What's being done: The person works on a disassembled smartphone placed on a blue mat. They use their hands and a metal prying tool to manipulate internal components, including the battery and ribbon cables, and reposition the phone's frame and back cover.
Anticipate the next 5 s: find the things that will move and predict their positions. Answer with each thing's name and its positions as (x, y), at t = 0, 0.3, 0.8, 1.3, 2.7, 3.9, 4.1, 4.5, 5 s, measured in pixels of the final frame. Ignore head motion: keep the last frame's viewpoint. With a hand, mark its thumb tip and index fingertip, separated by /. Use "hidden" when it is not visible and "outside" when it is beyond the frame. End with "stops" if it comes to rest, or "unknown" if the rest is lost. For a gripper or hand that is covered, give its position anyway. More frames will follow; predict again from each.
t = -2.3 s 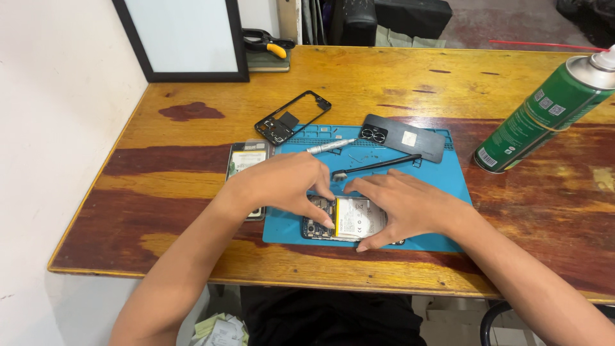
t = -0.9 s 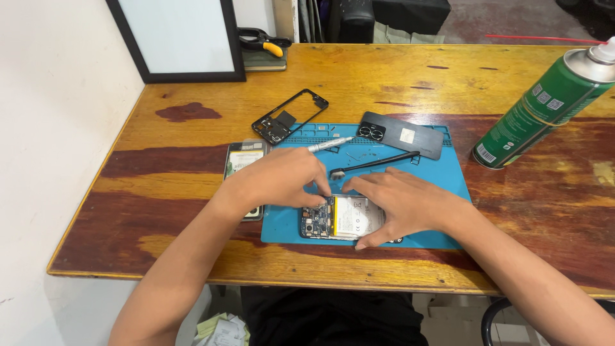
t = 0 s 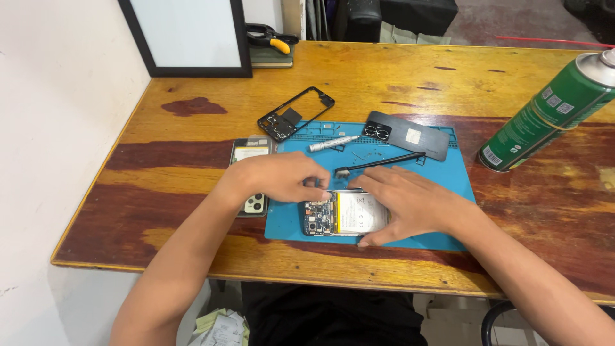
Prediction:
right hand: (365, 247)/(353, 185) (366, 241)/(353, 187) (367, 243)/(330, 189) (362, 242)/(328, 191) (362, 242)/(351, 192) (358, 238)/(344, 192) (357, 243)/(339, 192) (356, 243)/(340, 192) (361, 227)/(356, 191)

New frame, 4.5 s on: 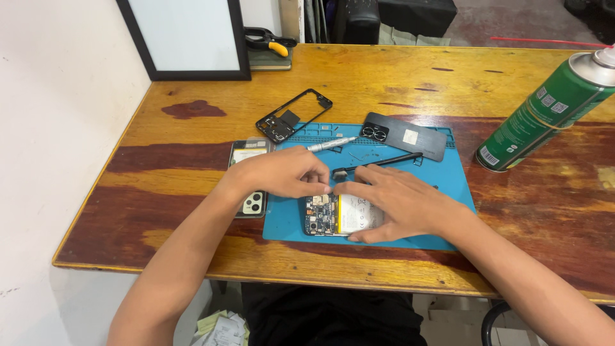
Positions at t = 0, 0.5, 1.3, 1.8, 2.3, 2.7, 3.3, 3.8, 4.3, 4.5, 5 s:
opened smartphone with exposed battery: (356, 213) (357, 215) (359, 216) (359, 215) (360, 212) (365, 214) (371, 218) (370, 219) (355, 216) stops
black cleaning brush: (378, 162) (378, 162) (378, 162) (378, 162) (378, 162) (378, 162) (378, 162) (378, 162) (384, 167) (381, 171) (361, 184)
left hand: (328, 192)/(320, 192) (330, 195)/(323, 194) (334, 193)/(325, 196) (334, 193)/(324, 195) (334, 188)/(332, 188) (341, 189)/(338, 187) (349, 197)/(343, 190) (344, 201)/(341, 194) (329, 204)/(326, 194) (329, 204)/(330, 193) (316, 187)/(313, 178)
right hand: (356, 242)/(339, 191) (360, 226)/(355, 190) (366, 195)/(370, 192) (362, 196)/(364, 189) (359, 192)/(362, 185) (359, 191)/(367, 186) (355, 194)/(372, 184) (360, 179)/(372, 180) (378, 175)/(373, 164) (375, 175)/(374, 167) (367, 185)/(358, 176)

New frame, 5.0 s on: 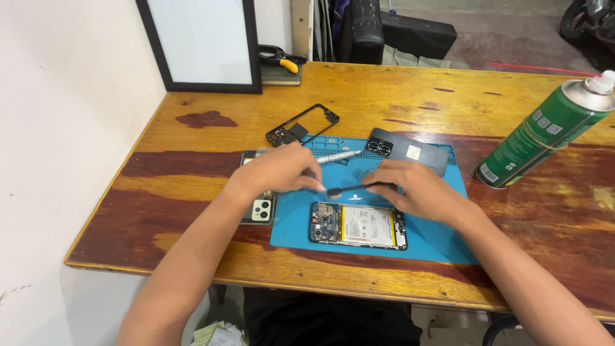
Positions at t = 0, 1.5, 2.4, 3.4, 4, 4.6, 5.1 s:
opened smartphone with exposed battery: (357, 226) (347, 224) stops
black cleaning brush: (371, 185) (414, 221) (413, 218) (372, 229) (365, 229) (363, 217) (359, 216)
left hand: (322, 192)/(319, 184) (340, 249)/(352, 201) (349, 220)/(349, 196) (333, 215)/(319, 196) (335, 214)/(326, 202) (313, 228)/(309, 196) (311, 232)/(311, 197)
right hand: (371, 192)/(363, 183) (406, 224)/(432, 221) (409, 218)/(442, 213) (365, 231)/(384, 227) (359, 237)/(376, 224) (359, 219)/(395, 215) (357, 217)/(386, 211)

